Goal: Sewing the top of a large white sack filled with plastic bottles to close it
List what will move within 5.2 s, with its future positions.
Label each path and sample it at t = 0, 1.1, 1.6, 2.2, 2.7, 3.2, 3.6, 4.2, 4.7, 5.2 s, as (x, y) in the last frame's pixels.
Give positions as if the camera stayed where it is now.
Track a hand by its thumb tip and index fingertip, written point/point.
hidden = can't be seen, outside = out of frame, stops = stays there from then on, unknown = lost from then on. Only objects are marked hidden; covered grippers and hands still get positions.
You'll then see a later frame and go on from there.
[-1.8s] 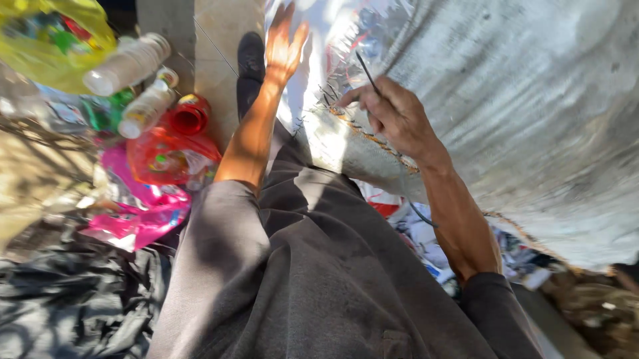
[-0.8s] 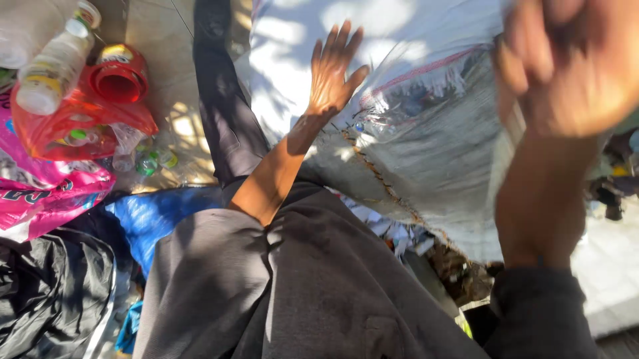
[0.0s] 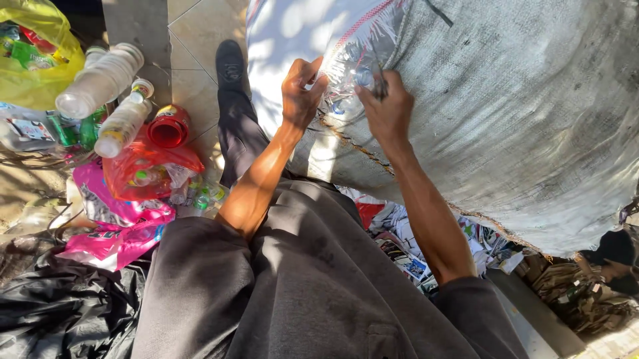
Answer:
long metal sewing needle: (380, 76) (408, 82) (377, 17) (356, 20) (342, 28) (333, 40) (345, 47) (369, 97) (364, 141) (355, 145)
black sewing string: hidden (384, 152) (379, 111) (374, 110) (372, 125) (373, 130) (376, 137) (316, 107) (356, 171) (311, 113)
white sack cover with red-stitched frayed edge: (300, 40) (307, 41) (303, 36) (295, 42) (290, 48) (296, 48) (289, 55) (296, 68) stops
left hand: (327, 79)/(327, 57) (340, 75)/(325, 69) (326, 53)/(324, 64) (340, 68)/(338, 65) (326, 67)/(328, 65) (328, 91)/(318, 80) (324, 90)/(320, 91) (317, 119)/(315, 118) (351, 127)/(347, 117) (347, 129)/(347, 126)
right hand: (358, 89)/(371, 79) (397, 96)/(406, 96) (368, 45)/(371, 11) (366, 26)/(369, 22) (361, 27)/(358, 27) (352, 38)/(353, 41) (354, 51)/(352, 45) (376, 102)/(372, 102) (377, 153)/(373, 149) (365, 138)/(363, 134)

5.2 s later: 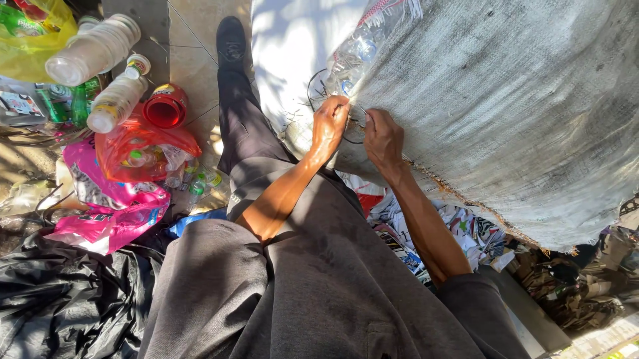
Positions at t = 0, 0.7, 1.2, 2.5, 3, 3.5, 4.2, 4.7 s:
long metal sewing needle: (356, 122) (345, 84) (345, 57) hidden hidden (330, 42) (466, 207) (498, 152)
black sewing string: (312, 86) (334, 128) (381, 57) (307, 37) (332, 77) (326, 61) (391, 135) (437, 136)
white sack cover with red-stitched frayed edge: (298, 42) (298, 34) (295, 31) (313, 22) (277, 19) (299, 29) (299, 29) (333, 12)
left hand: (348, 107)/(348, 104) (329, 68)/(336, 65) (334, 55)/(324, 47) (284, 6)/(287, 21) (340, 47)/(332, 10) (356, 86)/(358, 82) (473, 229)/(470, 223) (375, 72)/(353, 28)
right hand: (367, 115)/(365, 111) (342, 90)/(341, 70) (369, 68)/(372, 87) (324, 58)/(318, 46) outside (349, 62)/(365, 80) (484, 224)/(472, 223) (495, 169)/(481, 175)

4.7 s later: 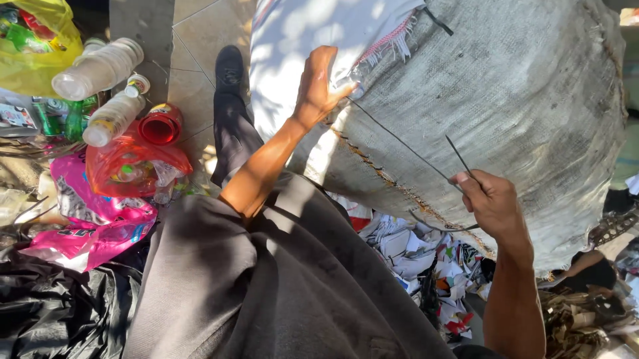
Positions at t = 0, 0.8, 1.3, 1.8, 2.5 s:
long metal sewing needle: (463, 163) (442, 156) (373, 62) (364, 88) (355, 118)
black sewing string: (409, 148) (401, 157) (385, 107) (382, 98) (349, 128)
white sack cover with red-stitched frayed edge: (315, 35) (326, 32) (315, 21) (298, 28) (293, 47)
left hand: (355, 89)/(334, 50) (356, 61)/(341, 26) (338, 43)/(340, 41) (342, 56)/(337, 49) (331, 112)/(329, 102)
right hand: (461, 179)/(450, 184) (447, 170)/(439, 168) (393, 35)/(397, 0) (382, 22)/(378, 13) (373, 131)/(368, 124)

